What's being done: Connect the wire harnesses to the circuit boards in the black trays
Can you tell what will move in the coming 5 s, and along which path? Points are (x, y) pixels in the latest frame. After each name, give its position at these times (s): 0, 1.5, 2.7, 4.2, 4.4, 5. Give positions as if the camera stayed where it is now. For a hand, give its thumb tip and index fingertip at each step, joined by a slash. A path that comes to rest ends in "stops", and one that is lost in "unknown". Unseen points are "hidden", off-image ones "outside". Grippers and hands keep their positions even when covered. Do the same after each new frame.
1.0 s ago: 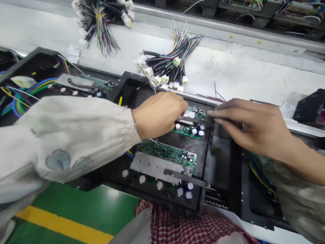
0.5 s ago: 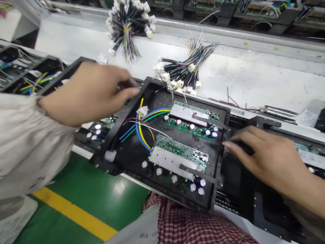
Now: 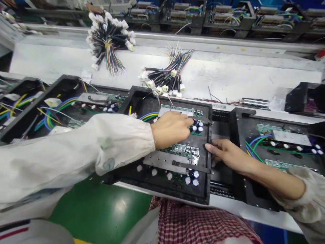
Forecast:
left hand: (183, 132)/(179, 134) (189, 125)/(183, 131) (154, 125)/(152, 128) (228, 156)/(225, 158) (227, 141)/(228, 149) (290, 128)/(285, 128)
right hand: (202, 147)/(207, 155) (204, 142)/(207, 151) (202, 146)/(208, 154) (225, 193)/(225, 182) (209, 197)/(211, 179) (282, 161)/(276, 162)

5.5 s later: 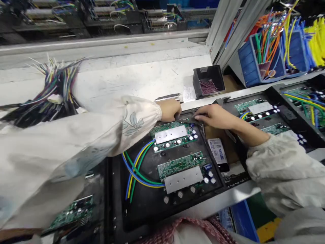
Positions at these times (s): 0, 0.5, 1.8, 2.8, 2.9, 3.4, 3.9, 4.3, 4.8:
dark metal clamp strip: hidden hidden hidden hidden hidden (207, 145) (194, 142) (189, 132) (190, 125)
left hand: (174, 119)/(176, 120) (174, 133)/(177, 135) (207, 173)/(211, 157) (213, 175)/(214, 157) (213, 175)/(214, 156) (210, 175)/(213, 157) (191, 158)/(194, 153) (179, 140)/(181, 139) (196, 155)/(194, 151)
right hand: (196, 119)/(193, 120) (196, 123)/(192, 123) (194, 127)/(189, 125) (193, 127)/(189, 124) (193, 127)/(189, 124) (195, 126)/(189, 127) (192, 128)/(188, 130) (202, 123)/(192, 124) (216, 167)/(210, 163)

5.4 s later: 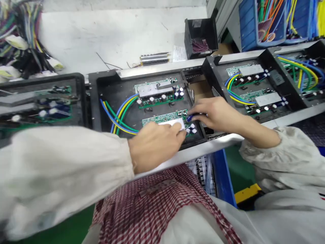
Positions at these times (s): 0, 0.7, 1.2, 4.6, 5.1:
left hand: (176, 135)/(182, 132) (169, 164)/(171, 163) (130, 178)/(142, 168) (83, 190)/(89, 185) (68, 72)/(76, 75)
right hand: (193, 117)/(189, 116) (192, 121)/(191, 123) (191, 122)/(187, 120) unknown

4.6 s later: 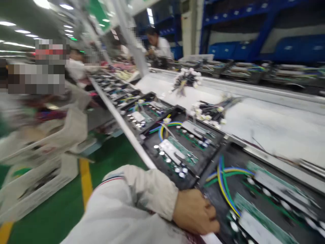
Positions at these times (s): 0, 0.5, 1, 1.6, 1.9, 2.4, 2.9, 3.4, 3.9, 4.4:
thin purple jumper wire: hidden hidden (258, 142) (262, 134) (263, 133) (259, 156) (256, 162) (255, 161) (249, 155) hidden
thin purple jumper wire: hidden hidden hidden (252, 137) (253, 135) hidden hidden hidden hidden (253, 156)
left hand: (210, 226)/(209, 222) (250, 142)/(248, 142) (251, 139)/(250, 138) (256, 133)/(254, 133) (260, 131)/(262, 129) (253, 151)/(253, 152) (249, 158)/(252, 160) (248, 157)/(257, 156) (248, 143)/(248, 151) (246, 147)/(242, 155)

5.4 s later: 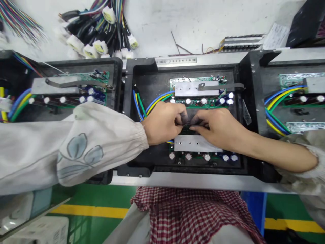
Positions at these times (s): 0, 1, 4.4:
left hand: (179, 126)/(183, 125) (178, 125)/(189, 122) (155, 37)/(159, 24)
right hand: (193, 126)/(190, 126) (195, 126)/(189, 128) (152, 85)/(166, 92)

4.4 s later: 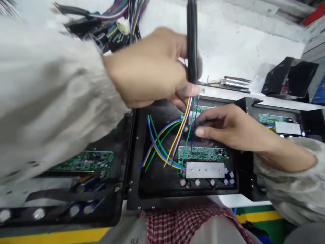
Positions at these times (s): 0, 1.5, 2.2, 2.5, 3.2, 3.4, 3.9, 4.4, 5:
black-sleeved wire harness with white connector: (192, 78) (163, 67) (165, 69) stops
left hand: (198, 91)/(203, 81) (172, 80)/(171, 72) (172, 82)/(173, 76) (171, 80)/(173, 75) (174, 81)/(169, 74) (176, 78)/(176, 76) (177, 79)/(177, 78) stops
right hand: (197, 134)/(197, 133) (186, 106)/(187, 108) (185, 106)/(187, 107) (184, 107)/(185, 108) (184, 112)/(189, 113) (179, 117)/(181, 117) (185, 103)/(185, 104) (185, 106)/(185, 107) (203, 105)/(204, 107)

